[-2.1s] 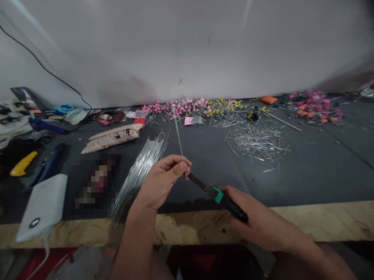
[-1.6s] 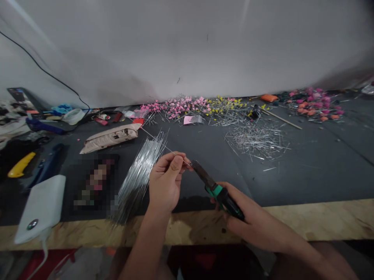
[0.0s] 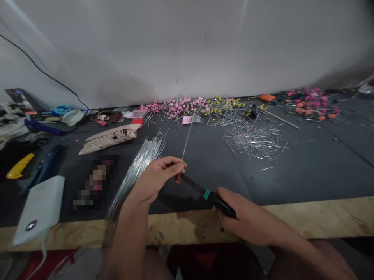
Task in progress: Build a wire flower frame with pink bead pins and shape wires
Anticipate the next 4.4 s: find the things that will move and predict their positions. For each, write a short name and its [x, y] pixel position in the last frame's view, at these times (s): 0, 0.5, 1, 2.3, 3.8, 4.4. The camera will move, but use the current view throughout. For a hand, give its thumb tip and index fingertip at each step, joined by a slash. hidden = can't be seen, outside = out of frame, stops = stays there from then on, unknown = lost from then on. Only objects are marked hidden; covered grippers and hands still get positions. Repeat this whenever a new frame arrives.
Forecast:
green and black pliers: [210, 196] [225, 173] [223, 168] stops
thin silver wire: [188, 140] [214, 145] [249, 168] [264, 167] hidden [272, 222]
left hand: [184, 165]/[185, 167] [205, 167]/[205, 167] [219, 177]/[225, 179] [217, 175]/[216, 171] [216, 186]/[220, 187] [210, 179]/[215, 181]
right hand: [228, 216]/[217, 211] [227, 187]/[225, 178] [224, 172]/[221, 174] [231, 171]/[229, 171] [224, 179]/[216, 179] [227, 176]/[219, 182]

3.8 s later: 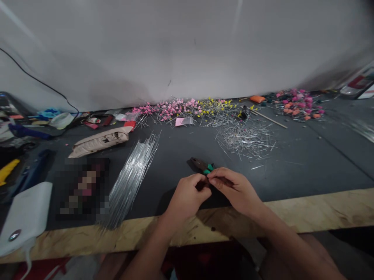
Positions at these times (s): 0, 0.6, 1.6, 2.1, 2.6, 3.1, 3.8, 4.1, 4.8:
thin silver wire: hidden [257, 220] [231, 212] [184, 191] [175, 171] [199, 147] [233, 166] [263, 175] [263, 186]
left hand: [206, 188]/[211, 188] [201, 181]/[206, 182] [210, 188]/[218, 177] [209, 181]/[213, 176] [208, 175]/[211, 171] [210, 179]/[214, 182] [203, 182]/[209, 178] [199, 186]/[206, 180] [199, 185]/[205, 179]
right hand: [213, 181]/[206, 180] [216, 177]/[208, 183] [220, 172]/[220, 177] [220, 170]/[219, 175] [215, 172]/[214, 178] [209, 176]/[205, 169] [213, 174]/[213, 172] [213, 180]/[215, 180] [211, 183]/[213, 184]

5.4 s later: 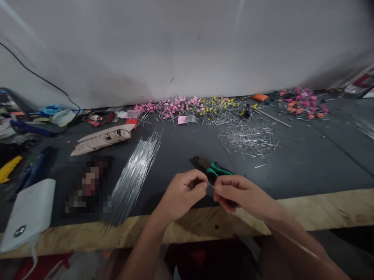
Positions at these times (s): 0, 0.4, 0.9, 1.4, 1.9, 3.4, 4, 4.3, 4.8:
thin silver wire: [266, 223] [238, 221] [209, 185] [209, 185] [208, 185] [216, 191] [210, 186] [209, 187] [208, 190]
left hand: [204, 185]/[209, 188] [203, 185]/[210, 183] [203, 185]/[210, 181] [201, 186]/[210, 183] [202, 185]/[210, 183] [190, 174]/[193, 174] [201, 181]/[204, 180] [199, 182]/[203, 181] [201, 185]/[203, 185]
right hand: [215, 185]/[217, 201] [211, 186]/[220, 201] [209, 189]/[219, 201] [206, 187]/[214, 201] [206, 188]/[212, 201] [221, 198]/[219, 210] [212, 190]/[206, 203] [211, 193]/[207, 205] [210, 197]/[207, 209]

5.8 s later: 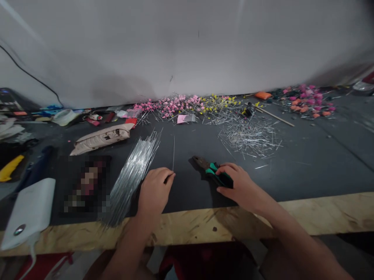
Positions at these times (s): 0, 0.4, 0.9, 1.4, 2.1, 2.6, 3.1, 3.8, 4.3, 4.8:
green and black pliers: [219, 174] [231, 165] [235, 164] [235, 163] [236, 164] [244, 166] [234, 173] [229, 176] [226, 174] [220, 178]
thin silver wire: [174, 155] [184, 157] [181, 149] stops
thin silver wire: hidden hidden hidden hidden [121, 148] [110, 149] [93, 151] [192, 157] [192, 157] [189, 165]
left hand: [173, 175]/[174, 176] [189, 179]/[189, 179] [149, 164]/[148, 163] [142, 166]/[144, 163] [120, 158]/[123, 152] unknown
right hand: [222, 187]/[217, 176] [234, 178]/[229, 170] [238, 173]/[234, 166] [238, 173]/[235, 167] [241, 177]/[239, 169] [247, 170]/[240, 165] [236, 182]/[231, 179] [234, 188]/[223, 176] [229, 190]/[224, 182] [224, 196]/[216, 186]

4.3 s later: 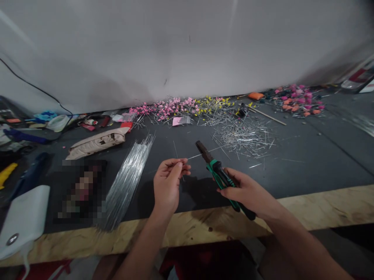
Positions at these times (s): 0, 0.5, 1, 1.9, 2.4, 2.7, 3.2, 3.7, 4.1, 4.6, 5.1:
green and black pliers: [220, 175] [213, 178] [211, 178] [211, 178] [211, 176] [209, 177] [207, 176] [203, 181] [226, 169] [219, 166] [219, 166]
thin silver wire: [186, 159] [182, 167] [183, 164] [182, 162] [181, 162] [181, 161] [180, 162] [172, 162] [170, 161] [174, 168] [175, 167]
left hand: [182, 164]/[179, 163] [190, 166]/[190, 162] [187, 164]/[187, 162] [184, 163]/[184, 162] [183, 163]/[184, 162] [183, 161]/[183, 161] [185, 161]/[185, 160] [173, 161]/[173, 161] [169, 162]/[168, 161] [198, 175]/[198, 175] [190, 174]/[191, 176]
right hand: [223, 190]/[218, 183] [218, 197]/[210, 187] [217, 198]/[206, 187] [215, 197]/[208, 190] [214, 194]/[211, 190] [211, 194]/[210, 190] [211, 193]/[205, 190] [206, 196]/[205, 193] [231, 181]/[230, 179] [216, 178]/[206, 179] [201, 176]/[194, 181]

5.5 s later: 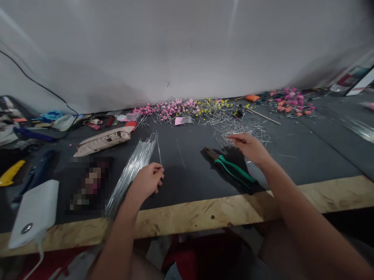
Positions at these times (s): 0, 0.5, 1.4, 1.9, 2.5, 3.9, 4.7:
green and black pliers: [227, 166] [227, 166] [226, 164] [228, 162] [231, 158] stops
thin silver wire: [181, 155] [181, 152] [198, 173] [200, 173] [202, 173] [202, 175] [208, 170]
left hand: [166, 170]/[165, 170] [189, 173]/[192, 166] [195, 203]/[199, 204] [194, 204]/[198, 196] [189, 208]/[197, 203] [180, 198]/[184, 197] [159, 169]/[166, 162]
right hand: [234, 139]/[228, 137] [228, 180]/[227, 167] [227, 177]/[227, 166] unknown

